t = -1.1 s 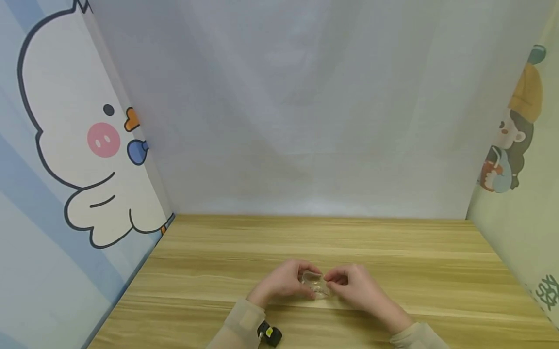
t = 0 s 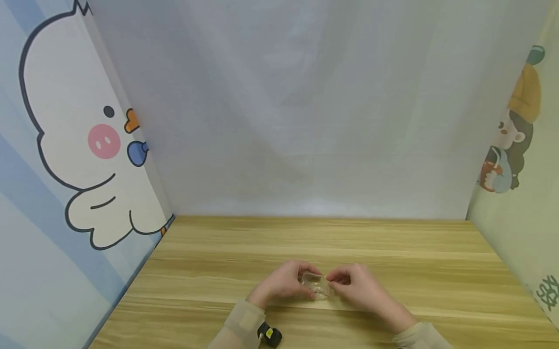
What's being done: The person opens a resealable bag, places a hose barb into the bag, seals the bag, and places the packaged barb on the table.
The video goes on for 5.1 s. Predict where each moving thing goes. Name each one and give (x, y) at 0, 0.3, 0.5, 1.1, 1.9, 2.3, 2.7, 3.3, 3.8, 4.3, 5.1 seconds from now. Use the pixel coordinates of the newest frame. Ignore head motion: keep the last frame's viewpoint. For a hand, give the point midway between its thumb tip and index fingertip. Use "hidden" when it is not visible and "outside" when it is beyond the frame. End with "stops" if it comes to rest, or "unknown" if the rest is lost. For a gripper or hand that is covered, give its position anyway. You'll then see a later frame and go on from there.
right hand: (322, 277) (326, 275) (329, 274) (341, 268) (358, 273) (357, 275) (358, 276) (358, 277) (359, 278) stops

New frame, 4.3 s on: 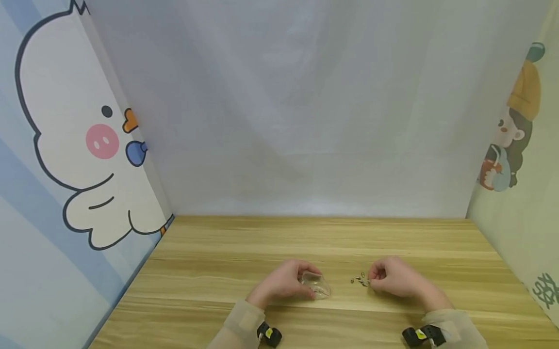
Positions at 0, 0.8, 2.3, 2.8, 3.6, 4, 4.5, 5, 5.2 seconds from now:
small metal hose barb: (369, 280) (370, 280) (342, 282) (331, 283) (323, 285) (322, 288) hidden hidden hidden
right hand: (363, 279) (363, 277) (337, 279) (326, 279) (319, 278) (320, 276) (322, 276) (329, 271) (332, 270)

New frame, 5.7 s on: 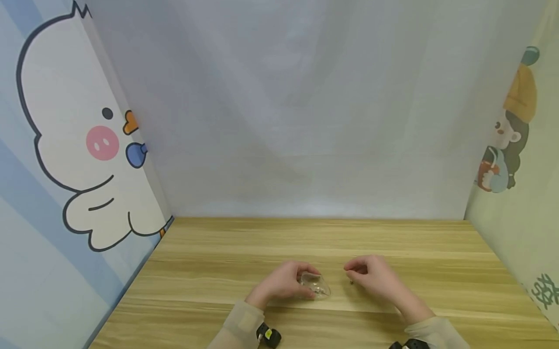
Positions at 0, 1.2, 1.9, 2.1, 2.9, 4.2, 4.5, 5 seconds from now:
right hand: (338, 267) (351, 267) (353, 269) stops

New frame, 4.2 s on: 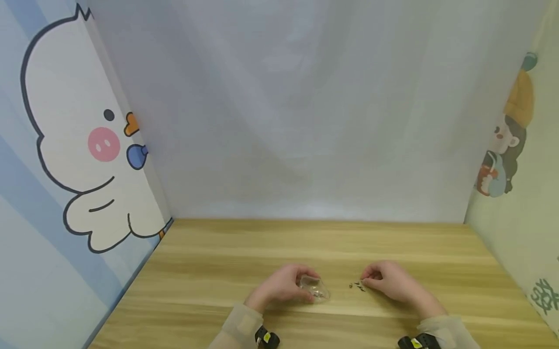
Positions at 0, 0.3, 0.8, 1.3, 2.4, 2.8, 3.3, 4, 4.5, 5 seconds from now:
small metal hose barb: (362, 281) (361, 281) (361, 280) (360, 278) (350, 279) (349, 280) (344, 283) (337, 291) (332, 293) (330, 293)
right hand: (354, 275) (354, 274) (353, 274) (352, 273) (342, 275) (341, 276) (338, 278) (332, 285) (327, 288) (326, 289)

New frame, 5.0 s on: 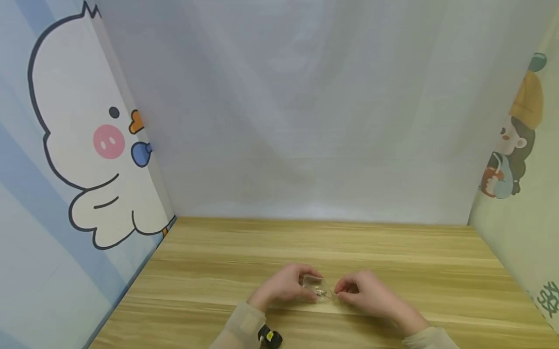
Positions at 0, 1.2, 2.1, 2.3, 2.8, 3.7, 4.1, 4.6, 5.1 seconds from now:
small metal hose barb: (334, 293) (324, 287) (322, 288) (321, 291) hidden hidden hidden hidden hidden
right hand: (330, 288) (319, 280) (318, 279) (319, 279) (320, 279) (331, 272) (337, 268) (342, 268) (351, 280)

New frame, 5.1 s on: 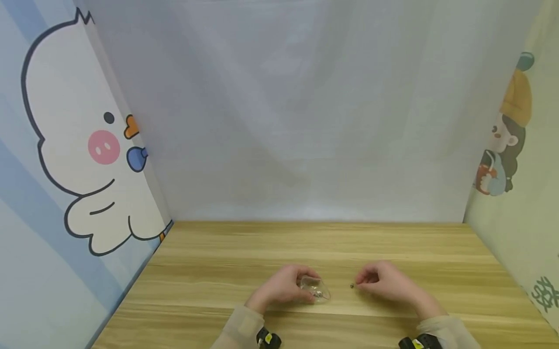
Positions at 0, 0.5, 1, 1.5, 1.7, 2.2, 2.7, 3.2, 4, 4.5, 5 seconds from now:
right hand: (349, 280) (355, 284) (355, 284) (356, 286) stops

